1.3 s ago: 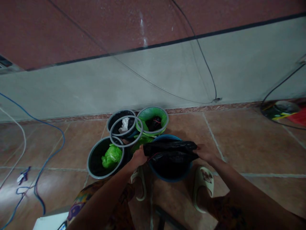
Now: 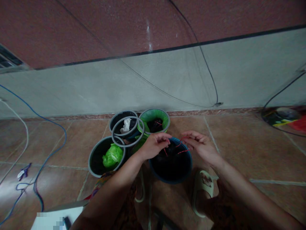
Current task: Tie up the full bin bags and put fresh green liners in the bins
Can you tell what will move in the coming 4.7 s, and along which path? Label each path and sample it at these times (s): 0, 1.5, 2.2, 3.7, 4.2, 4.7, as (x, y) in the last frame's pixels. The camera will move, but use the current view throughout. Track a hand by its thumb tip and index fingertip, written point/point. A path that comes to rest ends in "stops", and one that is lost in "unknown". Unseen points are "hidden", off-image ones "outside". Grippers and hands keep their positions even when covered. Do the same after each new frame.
black bin bag with red drawstring: (171, 160) (172, 166) (170, 165) (171, 163) (170, 162) (170, 165)
right hand: (181, 141)/(179, 136) (173, 154)/(175, 161) (172, 155)/(172, 156) (179, 148)/(177, 151) (181, 150)/(180, 153) (170, 151)/(172, 157)

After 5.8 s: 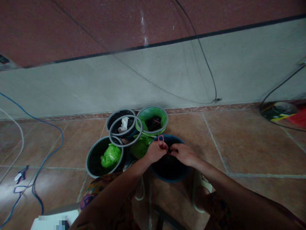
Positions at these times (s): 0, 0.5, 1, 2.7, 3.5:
black bin bag with red drawstring: (169, 164) (170, 164) (169, 164) (187, 140) (172, 123)
left hand: (165, 152)/(168, 152) (167, 148)/(169, 148) (165, 151)/(168, 153) (158, 134)/(158, 127) (153, 129)/(155, 124)
right hand: (173, 153)/(169, 154) (171, 149)/(167, 153) (173, 150)/(170, 153) (199, 113)/(196, 110) (175, 122)/(175, 113)

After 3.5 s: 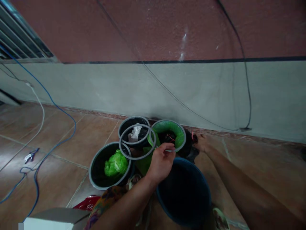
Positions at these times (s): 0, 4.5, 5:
black bin bag with red drawstring: (189, 144) (206, 151) (206, 151)
green plastic bin liner: hidden (188, 203) (184, 183)
left hand: (174, 153)/(176, 147) (171, 182)/(179, 180) (158, 173)/(165, 174)
right hand: (194, 144)/(195, 133) (266, 204)/(254, 192) (216, 181)/(218, 178)

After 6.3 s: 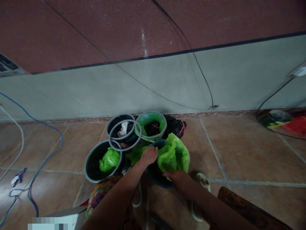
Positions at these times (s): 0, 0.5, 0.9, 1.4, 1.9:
green plastic bin liner: (174, 157) (167, 163) (165, 162) (166, 165) (165, 164)
left hand: (156, 154)/(156, 157) (149, 156)/(150, 155) (145, 155)/(146, 153) (156, 154)/(156, 151) (150, 150)/(151, 147)

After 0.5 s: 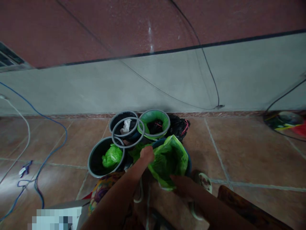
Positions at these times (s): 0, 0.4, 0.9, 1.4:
left hand: (151, 154)/(152, 153) (147, 152)/(148, 151) (158, 152)/(158, 149) (152, 147)/(154, 145)

